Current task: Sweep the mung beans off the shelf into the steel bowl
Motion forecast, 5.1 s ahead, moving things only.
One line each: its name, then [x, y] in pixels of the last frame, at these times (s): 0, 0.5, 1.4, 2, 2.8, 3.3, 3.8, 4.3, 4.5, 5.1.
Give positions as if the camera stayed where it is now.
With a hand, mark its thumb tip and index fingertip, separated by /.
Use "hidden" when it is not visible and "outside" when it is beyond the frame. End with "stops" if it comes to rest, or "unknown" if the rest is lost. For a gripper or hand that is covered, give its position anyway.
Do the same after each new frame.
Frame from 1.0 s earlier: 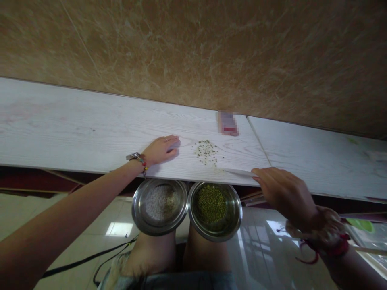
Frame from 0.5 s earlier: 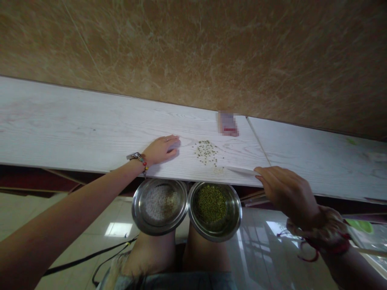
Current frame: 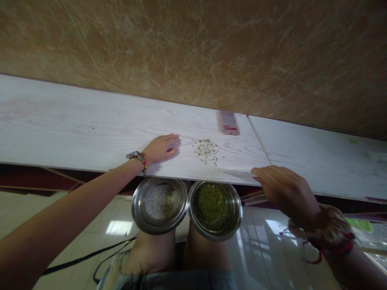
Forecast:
translucent plastic card: [241, 172] [248, 179] [242, 185] [242, 175] [243, 185] [242, 172] [236, 166] [248, 169] [252, 172] [235, 174]
right hand: [260, 175]/[251, 175] [274, 189]/[258, 186] [267, 192]/[248, 189] [267, 183]/[250, 182] [267, 190]/[253, 190] [258, 178]/[249, 181] [253, 170]/[245, 171] [248, 163]/[247, 167] [248, 162]/[250, 169] [244, 165]/[244, 168]

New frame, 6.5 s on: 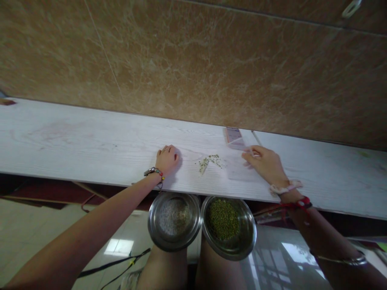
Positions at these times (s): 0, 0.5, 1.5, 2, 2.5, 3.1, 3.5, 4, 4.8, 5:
translucent plastic card: [240, 164] [240, 158] [242, 180] [258, 183] [259, 185] [261, 199] [258, 192] [255, 184] [253, 197] [248, 194]
right hand: [243, 155]/[241, 154] [245, 158]/[239, 156] [259, 186]/[248, 184] [274, 195]/[261, 187] [281, 198]/[266, 191] [283, 209]/[265, 204] [280, 202]/[263, 197] [271, 190]/[260, 188] [275, 202]/[261, 201] [269, 202]/[256, 201]

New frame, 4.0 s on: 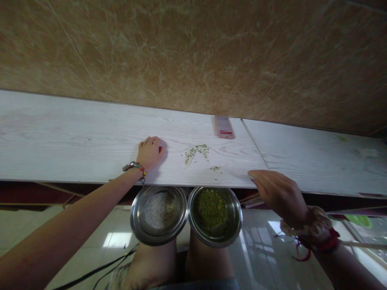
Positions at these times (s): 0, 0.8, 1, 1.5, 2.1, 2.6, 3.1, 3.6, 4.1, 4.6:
translucent plastic card: [239, 172] [236, 185] [232, 182] [234, 174] [230, 169] [234, 173] [239, 177] [239, 177] [239, 186] [238, 180]
right hand: [255, 177]/[244, 176] [257, 189]/[244, 189] [252, 190]/[239, 190] [252, 181]/[243, 181] [246, 172]/[236, 170] [252, 177]/[240, 177] [260, 183]/[245, 181] [258, 183]/[243, 182] [262, 192]/[245, 190] [259, 185]/[247, 184]

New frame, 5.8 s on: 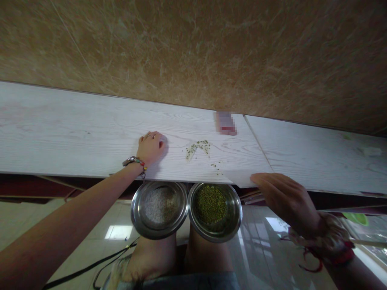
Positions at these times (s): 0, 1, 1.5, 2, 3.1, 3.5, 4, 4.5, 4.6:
translucent plastic card: [241, 178] [236, 184] [236, 182] [240, 174] [230, 180] [227, 174] [225, 172] [236, 180] [238, 173]
right hand: [263, 184]/[248, 183] [260, 190]/[243, 188] [260, 189]/[243, 187] [263, 179]/[247, 178] [252, 187]/[239, 187] [245, 178]/[235, 179] [244, 176]/[233, 180] [259, 184]/[244, 186] [260, 177]/[248, 178]

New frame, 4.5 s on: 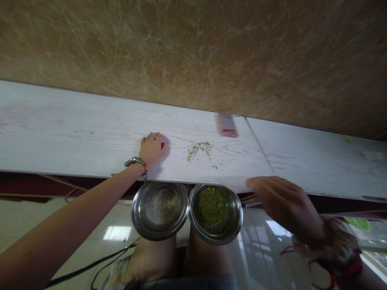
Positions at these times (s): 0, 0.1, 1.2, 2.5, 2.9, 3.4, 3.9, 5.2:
translucent plastic card: [238, 183] [240, 175] [239, 167] [241, 168] [241, 168] [241, 168] [239, 168] [240, 164]
right hand: [261, 187]/[246, 189] [262, 180]/[249, 181] [244, 181]/[238, 176] [217, 194]/[214, 197] [222, 201]/[219, 207] [224, 194]/[221, 199] [240, 182]/[235, 175] [257, 170]/[243, 166]

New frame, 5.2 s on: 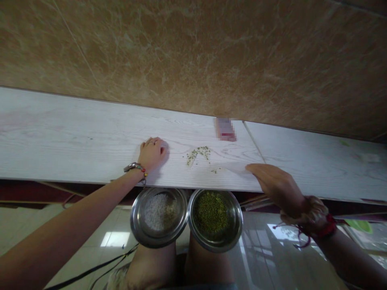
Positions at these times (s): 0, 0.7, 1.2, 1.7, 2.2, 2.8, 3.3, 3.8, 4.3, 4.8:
translucent plastic card: [238, 168] [234, 183] [213, 163] [218, 155] [201, 163] [202, 169] [201, 170] [198, 171] [200, 175] [200, 168]
right hand: [256, 175]/[241, 170] [260, 194]/[240, 189] [232, 167]/[220, 168] [235, 153]/[223, 154] [215, 163]/[206, 165] [219, 172]/[208, 172] [219, 178]/[202, 175] [218, 178]/[202, 176] [220, 179]/[204, 178] [221, 177]/[205, 174]

